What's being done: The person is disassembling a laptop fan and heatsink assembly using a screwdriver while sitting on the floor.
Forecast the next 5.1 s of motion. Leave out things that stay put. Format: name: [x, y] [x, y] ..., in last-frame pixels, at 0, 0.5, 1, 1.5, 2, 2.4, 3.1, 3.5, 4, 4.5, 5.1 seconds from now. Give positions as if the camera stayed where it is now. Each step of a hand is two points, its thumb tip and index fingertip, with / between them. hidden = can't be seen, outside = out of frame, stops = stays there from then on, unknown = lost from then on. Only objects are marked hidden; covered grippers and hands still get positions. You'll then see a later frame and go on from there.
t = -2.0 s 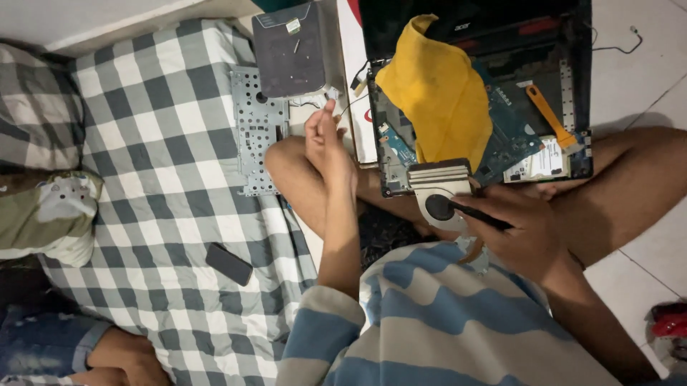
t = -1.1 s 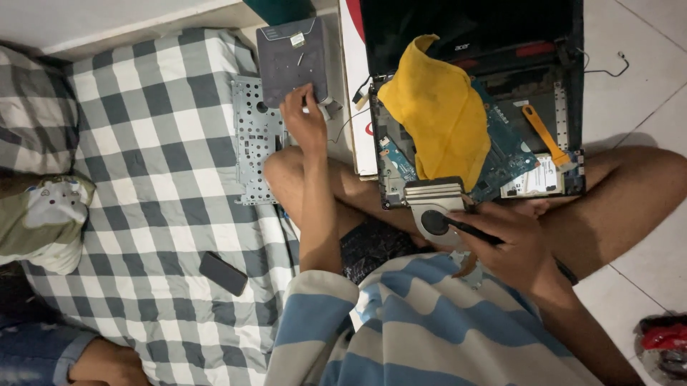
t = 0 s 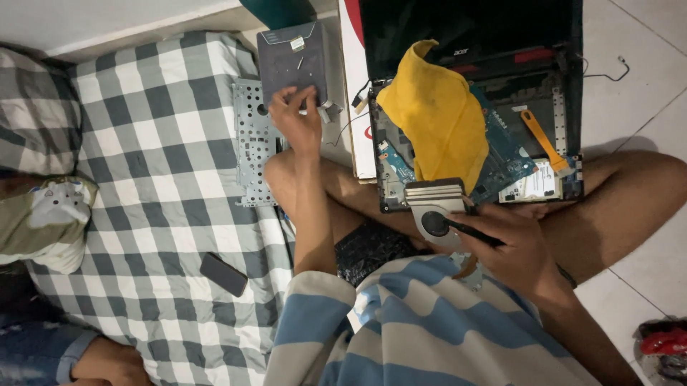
laptop fan and heatsink assembly: [436, 212] [435, 214] [444, 214] [439, 200] [406, 180] [403, 181] [402, 182] [404, 186] [415, 190] [418, 191] [415, 196]
black screwdriver: [470, 231] [469, 234] [481, 233] [489, 216] [498, 231] [497, 232] [497, 232] [491, 230] stops
left hand: [313, 92]/[313, 90] [313, 92]/[314, 87] [279, 104]/[278, 86] [446, 214]/[445, 232] [430, 203]/[433, 189] [429, 203]/[427, 202] [427, 203]/[425, 192] [432, 200]/[431, 169] [435, 200]/[438, 185] [436, 200]/[438, 182] [436, 205]/[436, 190]
right hand: [463, 227]/[452, 209] [458, 234]/[450, 219] [467, 235]/[462, 223] [467, 214]/[465, 198] [495, 242]/[488, 213] [491, 243]/[486, 215] [492, 239]/[485, 215] [488, 236]/[482, 216] [490, 231]/[482, 208] [489, 235]/[479, 203] [487, 231]/[480, 201]

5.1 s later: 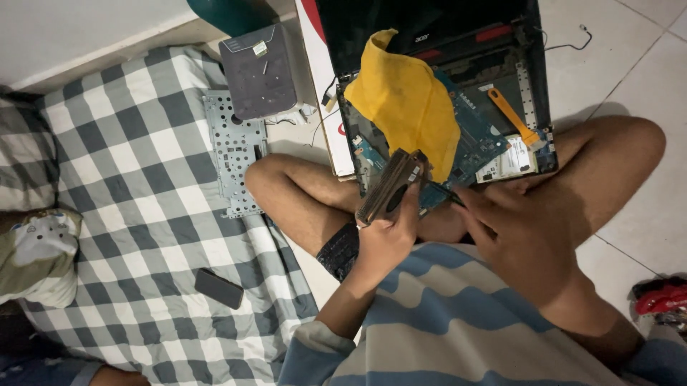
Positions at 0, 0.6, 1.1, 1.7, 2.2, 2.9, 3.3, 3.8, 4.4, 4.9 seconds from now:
laptop fan and heatsink assembly: [392, 188] [383, 197] [384, 206] [386, 204] [385, 205] [370, 204] [364, 202] stops
black screwdriver: [468, 209] [471, 213] [471, 206] [469, 205] [471, 210] [456, 208] [446, 205] [454, 202] [445, 204] [446, 205]
left hand: [413, 194]/[412, 179] [409, 192]/[401, 169] [411, 190]/[403, 173] [412, 191]/[402, 170] [411, 191]/[403, 171] [397, 192]/[387, 173] [391, 191]/[375, 170] [386, 187]/[377, 168] stops
right hand: [467, 214]/[457, 185] [469, 220]/[470, 200] [474, 218]/[472, 202] [469, 211]/[468, 191] [465, 217]/[463, 196] [444, 218]/[448, 194] [437, 215]/[440, 193] [443, 208]/[433, 186] [435, 217]/[433, 193] [433, 218]/[436, 191]

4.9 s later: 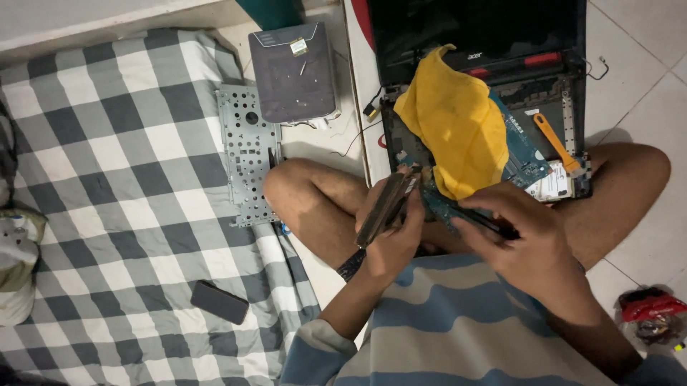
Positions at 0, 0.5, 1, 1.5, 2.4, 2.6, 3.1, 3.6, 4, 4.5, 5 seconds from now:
laptop fan and heatsink assembly: [389, 207] [389, 206] [395, 210] [409, 204] [454, 194] [457, 193] [449, 188] [448, 193] [447, 194] [438, 193] [448, 201]
black screwdriver: [477, 218] [485, 219] [485, 223] [500, 222] [518, 217] [514, 215] [495, 213] [491, 218] [489, 220] [480, 216] [486, 217]
left hand: [416, 195]/[404, 172] [418, 193]/[406, 170] [424, 197]/[416, 174] [444, 200]/[435, 171] [459, 192]/[467, 198] [456, 196]/[460, 190] [484, 215]/[481, 187] [479, 213]/[474, 197] [477, 211]/[478, 206] [462, 209]/[465, 208] [294, 106]/[293, 103]
right hand: [459, 230]/[468, 202] [469, 224]/[468, 200] [472, 229]/[472, 212] [489, 230]/[494, 207] [492, 217]/[479, 208] [489, 213]/[478, 202] [482, 220]/[475, 201] [477, 225]/[468, 205] [480, 222]/[467, 208] [472, 225]/[458, 207] [476, 226]/[462, 204]

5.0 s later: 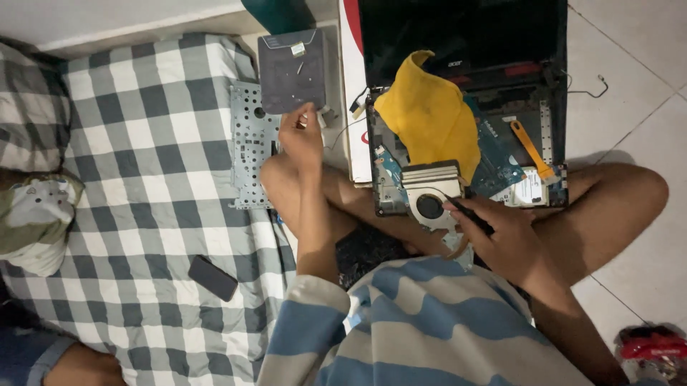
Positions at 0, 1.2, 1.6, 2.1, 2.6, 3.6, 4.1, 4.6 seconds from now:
laptop fan and heatsink assembly: [433, 196] [439, 188] [415, 174] [411, 180] [408, 181] [418, 192] [411, 197] [412, 200]
black screwdriver: [467, 213] [491, 206] [505, 196] [493, 211] [494, 214] [484, 208] stops
left hand: [309, 109]/[308, 107] [444, 208]/[446, 198] [426, 180]/[433, 167] [434, 184]/[436, 165] [435, 183]/[436, 167] [439, 188]/[433, 169] [434, 189]/[428, 177] [437, 192]/[424, 185]
right hand: [457, 221]/[446, 201] [467, 206]/[465, 198] [501, 210]/[495, 176] [489, 221]/[483, 197] [489, 222]/[485, 195] [487, 216]/[481, 195] [482, 216]/[484, 197] [476, 222]/[483, 199]

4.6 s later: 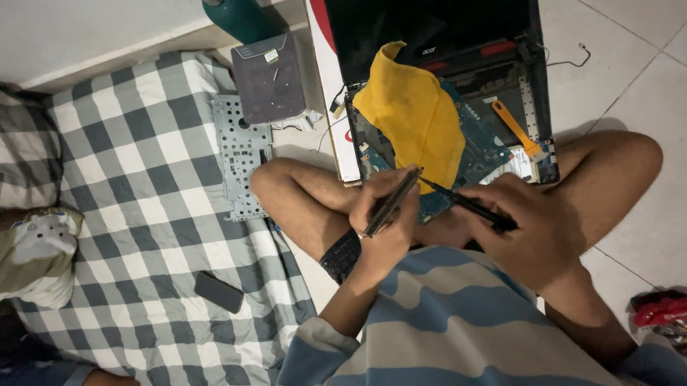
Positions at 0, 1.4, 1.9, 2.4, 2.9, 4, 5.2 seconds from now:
laptop fan and heatsink assembly: [393, 200] [393, 200] [391, 200] [392, 199] [389, 196] [416, 199] [419, 191]
black screwdriver: [470, 205] [469, 207] [469, 206] [468, 208] [471, 206] [455, 204] [462, 211]
left hand: [418, 189]/[403, 184] [419, 188]/[403, 186] [418, 187]/[402, 188] [418, 186]/[403, 183] [414, 187]/[406, 178] [425, 176]/[406, 159] [409, 187]/[406, 176]
right hand: [461, 215]/[465, 192] [463, 211]/[464, 197] [462, 218]/[462, 194] [459, 219]/[461, 188] [461, 219]/[461, 195] [444, 212]/[446, 193] [454, 214]/[450, 192]

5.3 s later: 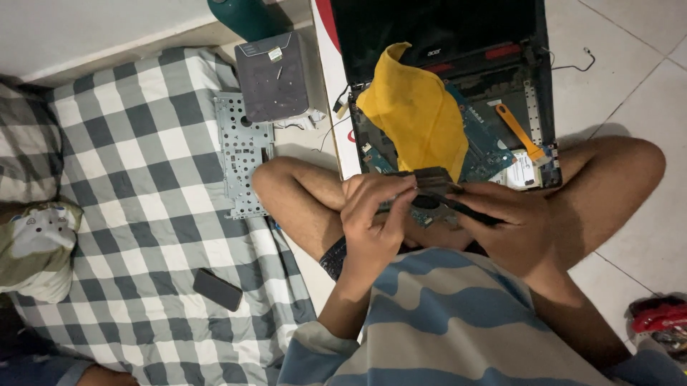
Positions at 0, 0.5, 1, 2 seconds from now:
laptop fan and heatsink assembly: [423, 189] [423, 190] [430, 191] [438, 188]
black screwdriver: [466, 209] [465, 209] [476, 206] [485, 203]
left hand: [413, 184]/[414, 178] [406, 181]/[411, 181] [274, 99]/[270, 90] [286, 104]/[284, 91]
right hand: [459, 215]/[454, 192] [458, 213]/[450, 193] [470, 208]/[468, 183] [478, 210]/[476, 183]

